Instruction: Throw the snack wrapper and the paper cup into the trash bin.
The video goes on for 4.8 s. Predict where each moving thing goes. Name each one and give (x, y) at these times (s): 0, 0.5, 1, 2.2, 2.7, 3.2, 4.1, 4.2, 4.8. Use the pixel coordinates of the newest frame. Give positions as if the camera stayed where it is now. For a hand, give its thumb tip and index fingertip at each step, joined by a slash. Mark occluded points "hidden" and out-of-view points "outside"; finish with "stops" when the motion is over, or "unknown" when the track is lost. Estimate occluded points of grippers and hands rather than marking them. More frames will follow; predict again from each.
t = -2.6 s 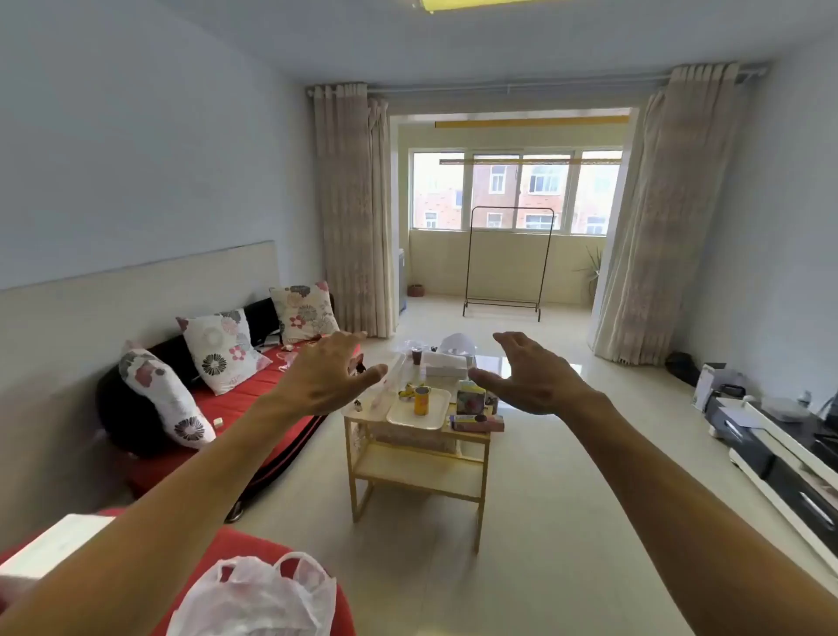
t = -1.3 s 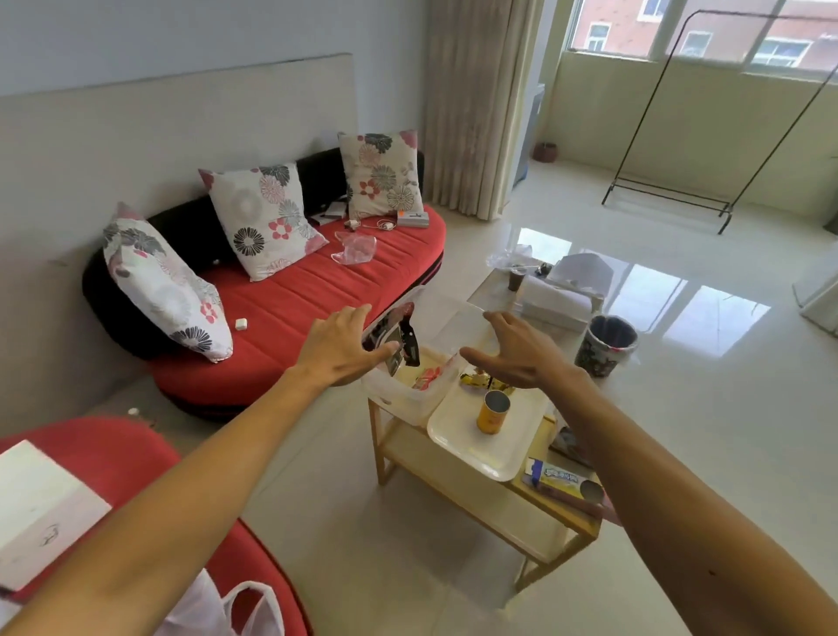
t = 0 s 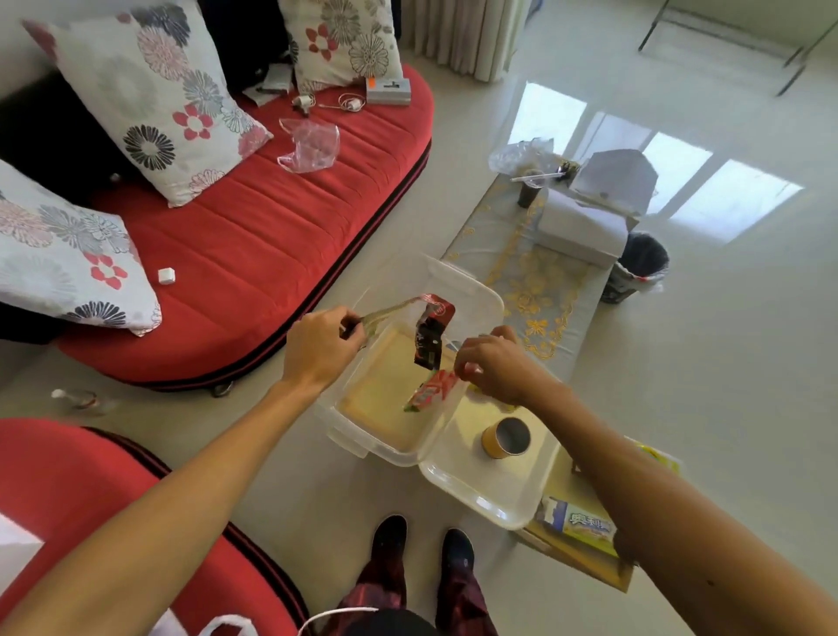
torn black and silver snack wrapper: (416, 321) (744, 326) outside outside (744, 172) (648, 229) (640, 258) stops
red snack wrapper: (433, 389) (791, 428) outside outside (787, 197) (671, 243) hidden hidden hidden
left hand: (361, 324)/(359, 325) (713, 323)/(708, 308) outside outside (761, 172)/(757, 172) (660, 230)/(661, 229) outside outside outside
right hand: (459, 372)/(456, 372) outside outside outside (809, 180)/(808, 182) (682, 232)/(683, 235) outside outside outside

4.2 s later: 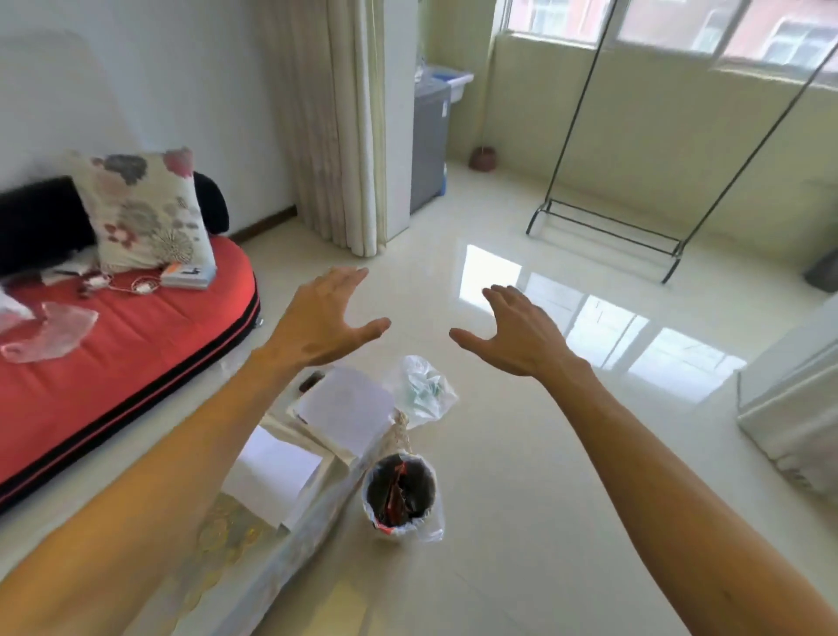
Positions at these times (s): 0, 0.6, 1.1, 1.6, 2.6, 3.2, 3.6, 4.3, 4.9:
yellow paper cup: outside outside outside outside outside outside outside outside (353, 436)
crumpled yellow snack wrapper: outside outside outside outside outside outside outside outside (422, 449)
left hand: (387, 317)/(362, 266) outside unknown
right hand: (454, 329)/(487, 286) outside/(175, 419) unknown

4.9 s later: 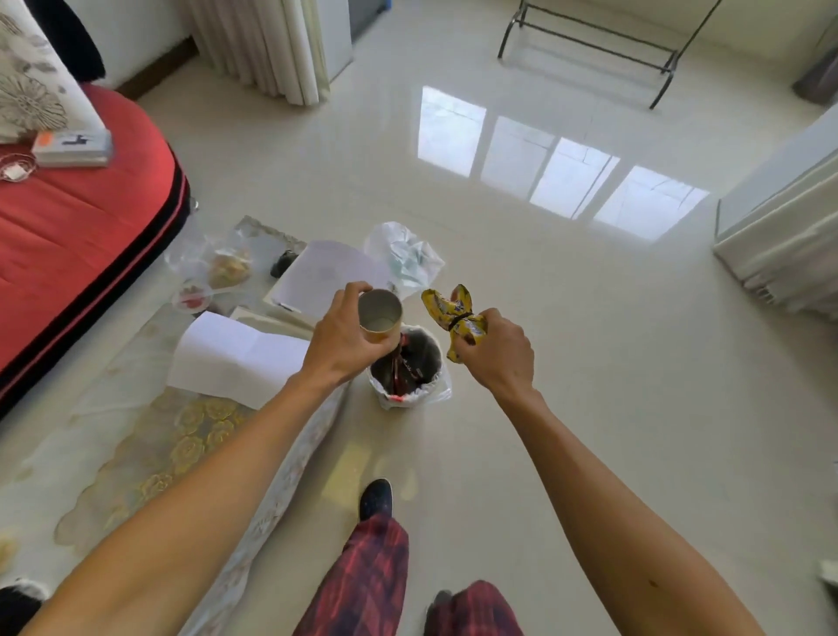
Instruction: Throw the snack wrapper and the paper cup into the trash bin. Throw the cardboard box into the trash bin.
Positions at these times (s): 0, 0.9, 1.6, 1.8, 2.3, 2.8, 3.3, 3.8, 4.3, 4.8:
yellow paper cup: (380, 316) (391, 347) (393, 382) (393, 382) hidden hidden hidden hidden hidden hidden
crumpled yellow snack wrapper: (457, 319) (412, 359) hidden hidden hidden hidden hidden hidden hidden hidden
left hand: (406, 335)/(372, 289) (397, 362)/(385, 337) (410, 264)/(366, 195) (363, 282)/(284, 193) unknown
right hand: (461, 335)/(478, 329) (418, 353)/(427, 348) (443, 251)/(477, 189) (448, 267)/(482, 171) unknown

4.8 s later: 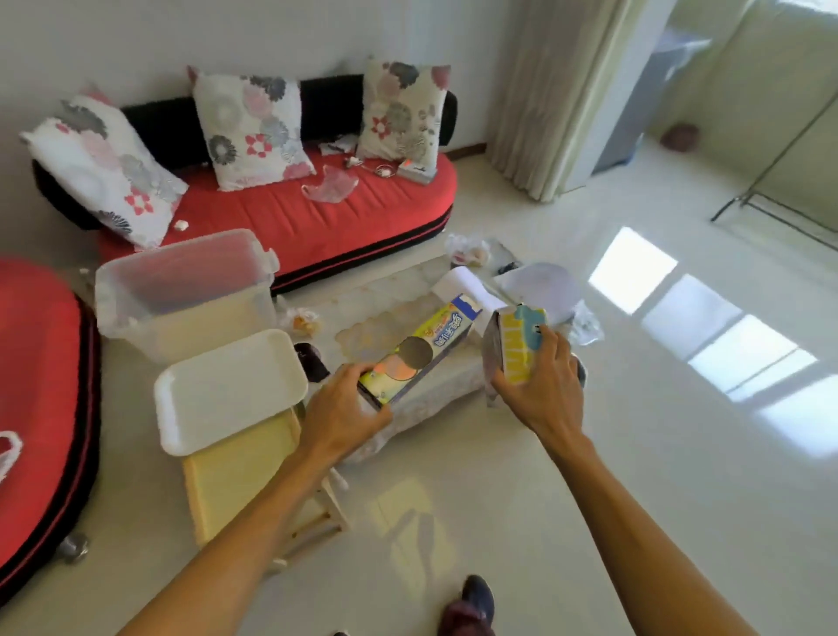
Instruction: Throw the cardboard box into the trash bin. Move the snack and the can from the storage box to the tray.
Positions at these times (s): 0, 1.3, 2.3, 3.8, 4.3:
long Oreo cookie box: (420, 349) (587, 317) (633, 294) hidden hidden
yellow and blue cardboard box: (517, 345) (643, 312) (652, 295) hidden hidden
left hand: (390, 407)/(377, 367) (587, 325)/(575, 315) (655, 276)/(640, 257) unknown
right hand: (493, 368)/(544, 327) (625, 321)/(649, 321) (674, 281)/(691, 278) unknown

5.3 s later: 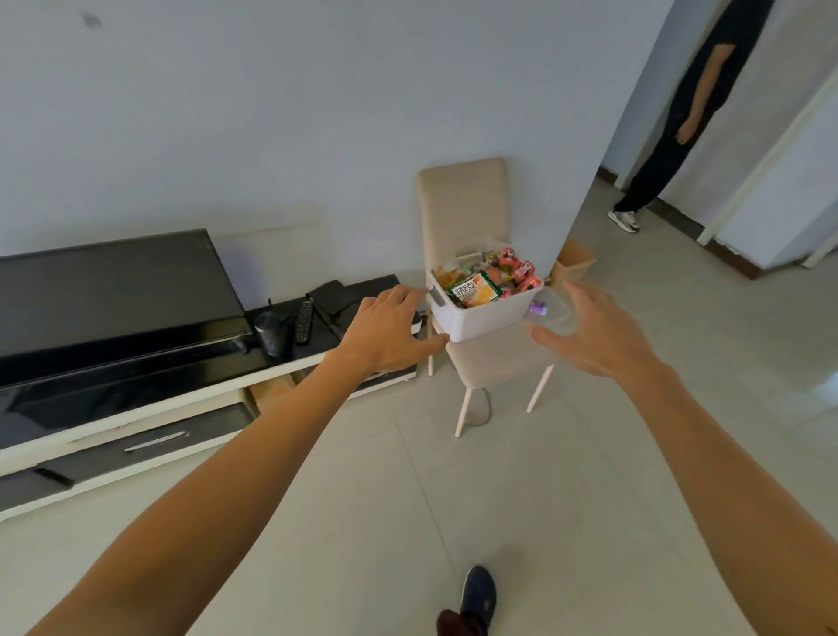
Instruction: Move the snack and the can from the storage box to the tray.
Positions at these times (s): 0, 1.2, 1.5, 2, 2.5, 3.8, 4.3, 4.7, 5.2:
green cracker packet: (475, 288) (475, 288) (482, 287) (476, 301) (469, 281) outside hidden hidden hidden
red can with gold top: (522, 271) (522, 271) (522, 271) (502, 275) (500, 262) outside hidden hidden hidden
left hand: (448, 334)/(426, 286) (491, 254)/(466, 244) (486, 274)/(469, 258) (475, 288)/(467, 279) (478, 268)/(466, 267) outside unknown
right hand: (532, 327)/(564, 283) (503, 238)/(504, 231) (493, 253)/(489, 246) (501, 263)/(494, 254) (505, 255)/(500, 246) outside unknown

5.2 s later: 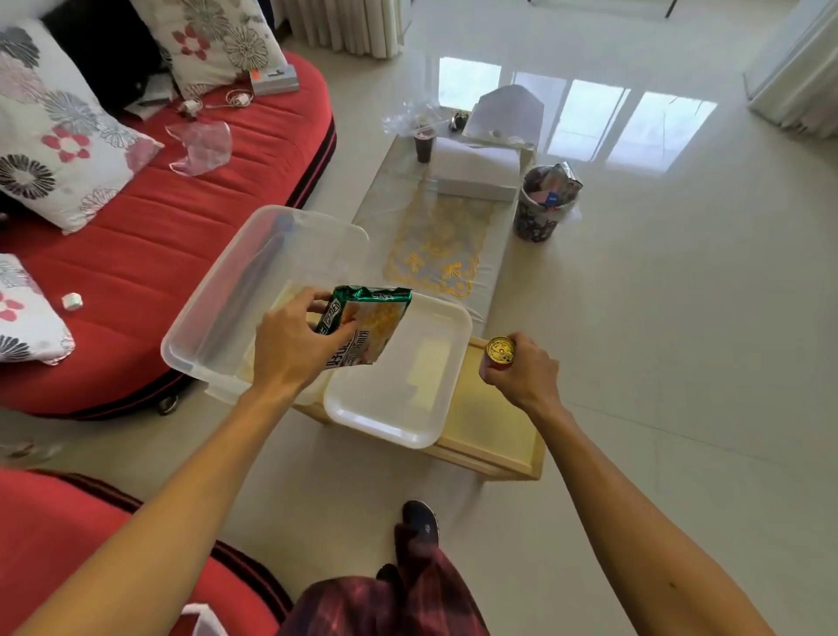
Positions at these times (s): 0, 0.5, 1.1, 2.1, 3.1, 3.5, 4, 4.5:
green cracker packet: (363, 325) (361, 300) (256, 297) hidden hidden hidden hidden hidden
red can with gold top: (499, 357) (472, 364) hidden hidden hidden hidden hidden hidden
left hand: (363, 319)/(338, 296) (357, 291)/(340, 277) (257, 281)/(244, 267) unknown
right hand: (483, 365)/(501, 349) (461, 375)/(481, 366) (345, 298)/(392, 257) unknown

